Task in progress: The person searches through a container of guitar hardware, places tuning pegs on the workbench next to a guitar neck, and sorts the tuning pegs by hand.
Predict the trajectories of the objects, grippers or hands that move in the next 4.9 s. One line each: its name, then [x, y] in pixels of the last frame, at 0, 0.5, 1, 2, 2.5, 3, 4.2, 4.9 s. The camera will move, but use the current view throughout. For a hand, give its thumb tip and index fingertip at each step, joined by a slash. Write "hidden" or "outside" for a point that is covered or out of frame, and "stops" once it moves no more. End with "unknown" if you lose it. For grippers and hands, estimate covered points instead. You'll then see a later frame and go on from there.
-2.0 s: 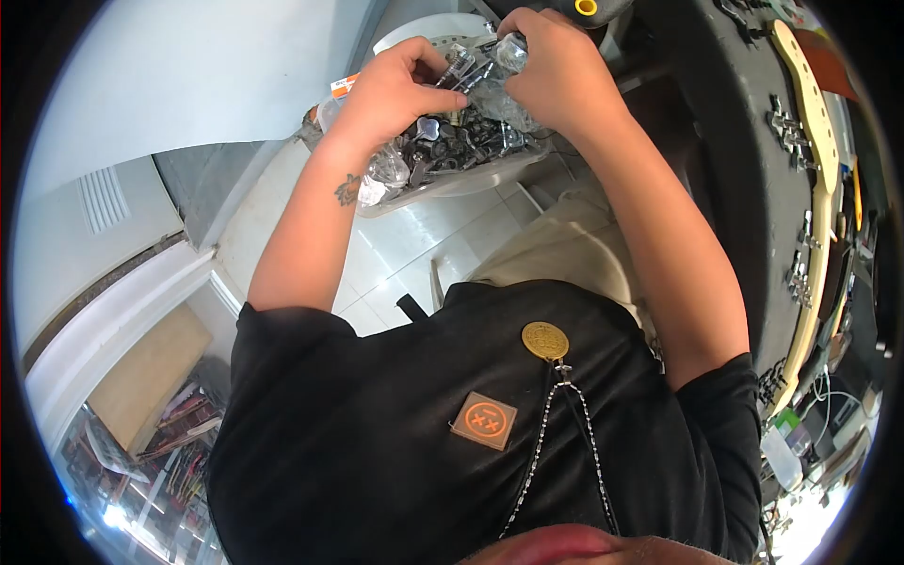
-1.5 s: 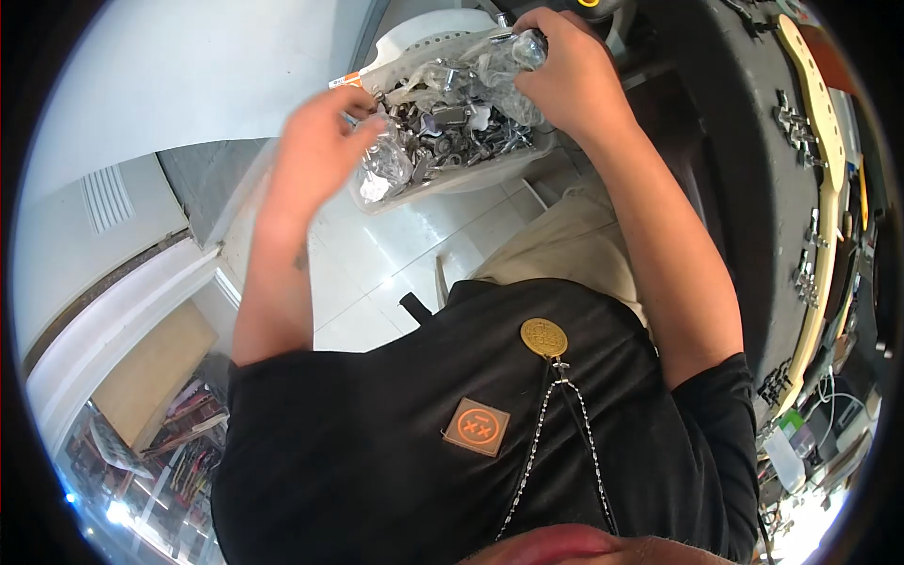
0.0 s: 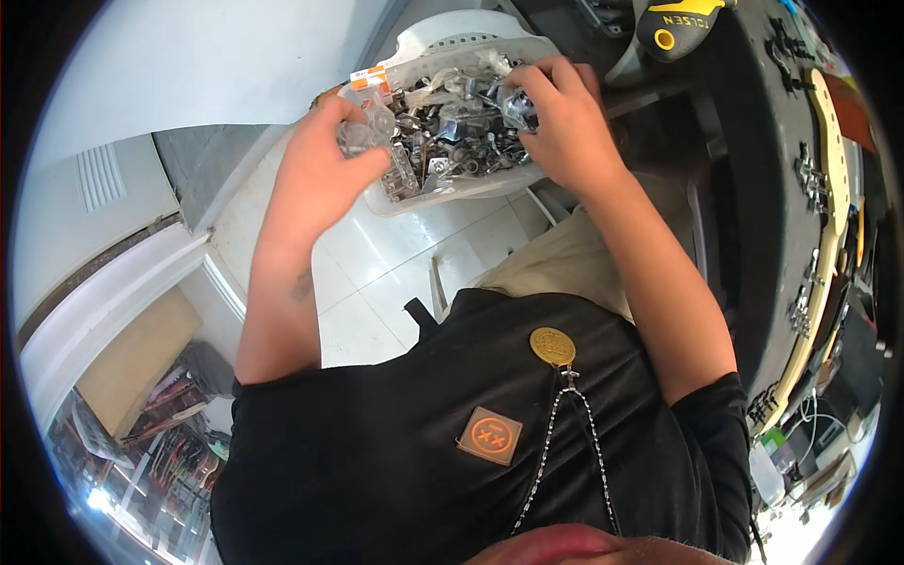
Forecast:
clear zip bag of hardware: [364, 127] [385, 141] [400, 152] stops
crumpled plastic bag of chrome tuners: [517, 106] [525, 106] [536, 94] [531, 98] [530, 99] [528, 99] [528, 94] [531, 126]
left hand: [376, 149]/[359, 125] [438, 163]/[417, 135] [404, 124]/[392, 112] [435, 165]/[455, 152] [424, 158]/[439, 141] [431, 157]/[434, 143] [481, 135]/[456, 109] [435, 111]/[438, 85]
right hand: [530, 122]/[512, 83] [531, 127]/[529, 82] [521, 115]/[535, 74] [524, 116]/[536, 73] [523, 116]/[530, 72] [518, 116]/[531, 74] [526, 117]/[533, 74] [546, 158]/[527, 137]

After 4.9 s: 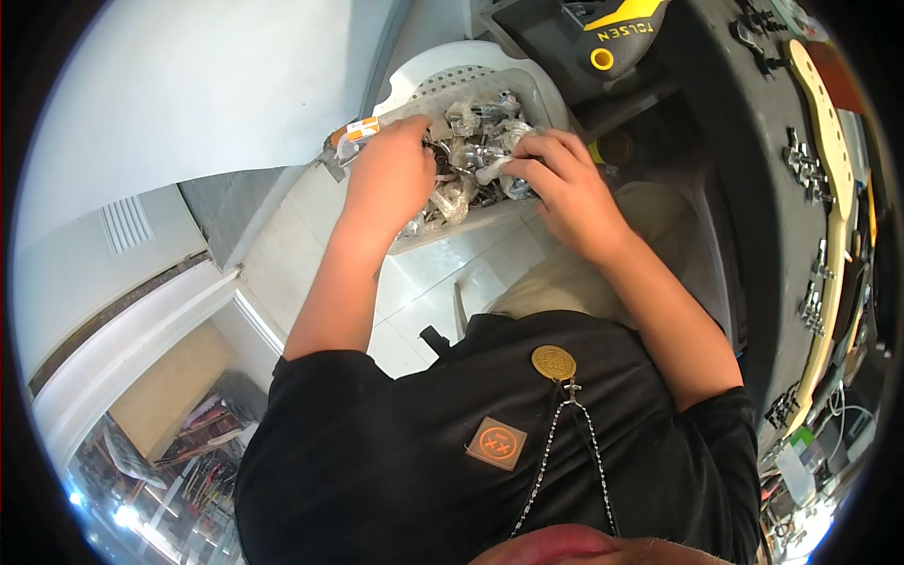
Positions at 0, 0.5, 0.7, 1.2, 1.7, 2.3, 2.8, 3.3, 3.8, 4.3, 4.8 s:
clear zip bag of hardware: [402, 192] [402, 192] [402, 192] [402, 192] [398, 187] [393, 181] [347, 151] [386, 141] [463, 149] stops
file with yellow and black handle: [624, 25] [624, 25] [624, 25] [624, 25] [624, 25] [624, 25] [624, 25] [624, 25] [624, 25] [624, 25] outside
left hand: [426, 153]/[426, 126] [439, 184]/[442, 180] [442, 197]/[449, 188] [468, 212]/[470, 199] [434, 203]/[429, 169] [390, 200]/[388, 167] [346, 171]/[350, 132] [389, 162]/[406, 123] [385, 187]/[388, 143] [763, 400]/[784, 381] [821, 255]/[827, 222]
right hand: [532, 186]/[509, 169] [541, 186]/[509, 158] [539, 189]/[508, 154] [537, 186]/[506, 149] [540, 183]/[506, 149] [539, 182]/[506, 150] [539, 183]/[509, 152] [536, 180]/[507, 151] [618, 270]/[618, 242] [709, 425]/[722, 414] [681, 375]/[683, 360]

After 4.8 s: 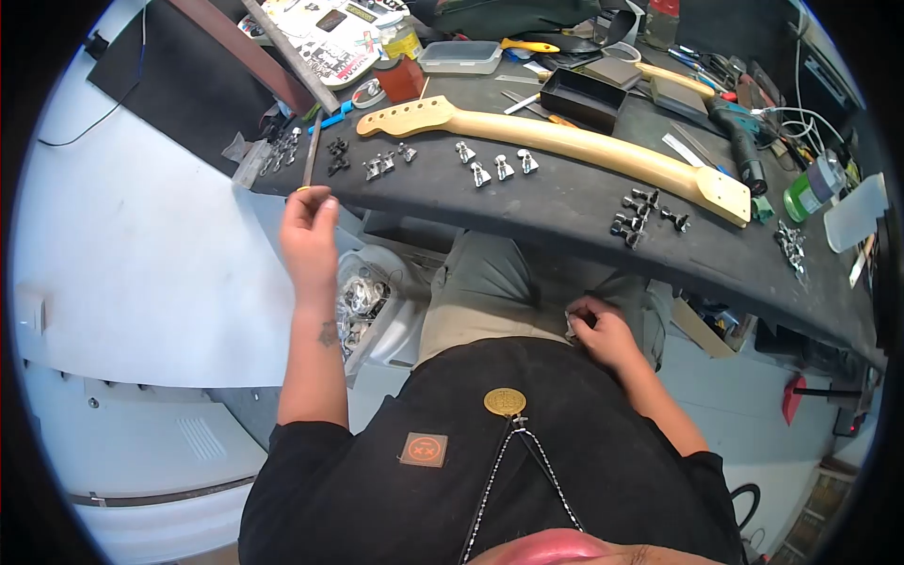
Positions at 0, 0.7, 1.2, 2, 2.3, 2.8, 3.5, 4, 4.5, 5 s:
pile of chrome tuning pegs: [791, 249] [791, 249] [791, 249] [791, 249] [790, 238] hidden hidden [734, 261] [437, 332] [450, 304]
bunch of large black tuning pegs: [643, 218] [643, 218] [643, 218] [643, 218] [643, 218] [643, 218] [579, 249] [530, 272] [488, 299] [458, 318]
bunch of four chrome tuning pegs: [494, 164] [494, 164] [494, 164] [494, 164] [494, 164] [494, 164] [494, 164] [494, 164] [494, 164] [463, 163]
left hand: [332, 201]/[329, 192] [367, 228]/[326, 201] [408, 249]/[406, 244] [475, 301]/[473, 296] [477, 301]/[475, 297] [574, 298]/[583, 268] [685, 230]/[675, 212] [523, 218]/[532, 244] [464, 275]/[490, 282] [445, 272]/[457, 282]
right hand: [571, 320]/[570, 311] [570, 316]/[571, 306] [566, 318]/[567, 302] [806, 243]/[821, 241] [790, 230]/[805, 225] [781, 214]/[785, 226] [782, 219]/[788, 236] [751, 221]/[745, 240] [443, 325]/[447, 308] [434, 170]/[449, 153]

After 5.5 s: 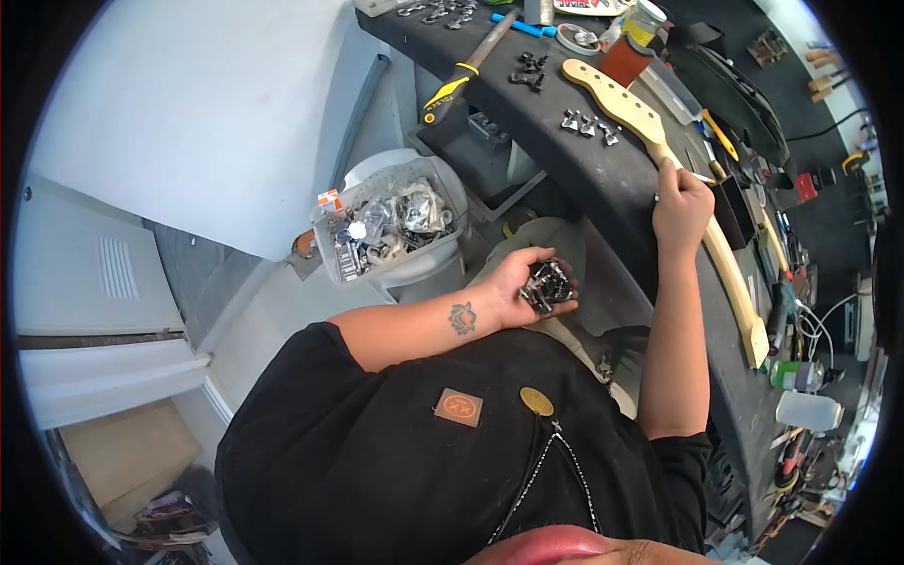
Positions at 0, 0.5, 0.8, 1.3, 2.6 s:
pile of chrome tuning pegs: [548, 282] [434, 262] hidden hidden hidden
bunch of four chrome tuning pegs: [548, 213] [441, 253] hidden hidden hidden
left hand: [548, 248]/[566, 266] [428, 227]/[451, 226] [351, 208]/[356, 202] [508, 126]/[509, 103] [350, 217]/[344, 214]
right hand: [663, 158]/[664, 194] [443, 254]/[443, 239] [561, 110]/[581, 108] [561, 105]/[569, 123] [403, 213]/[410, 203]

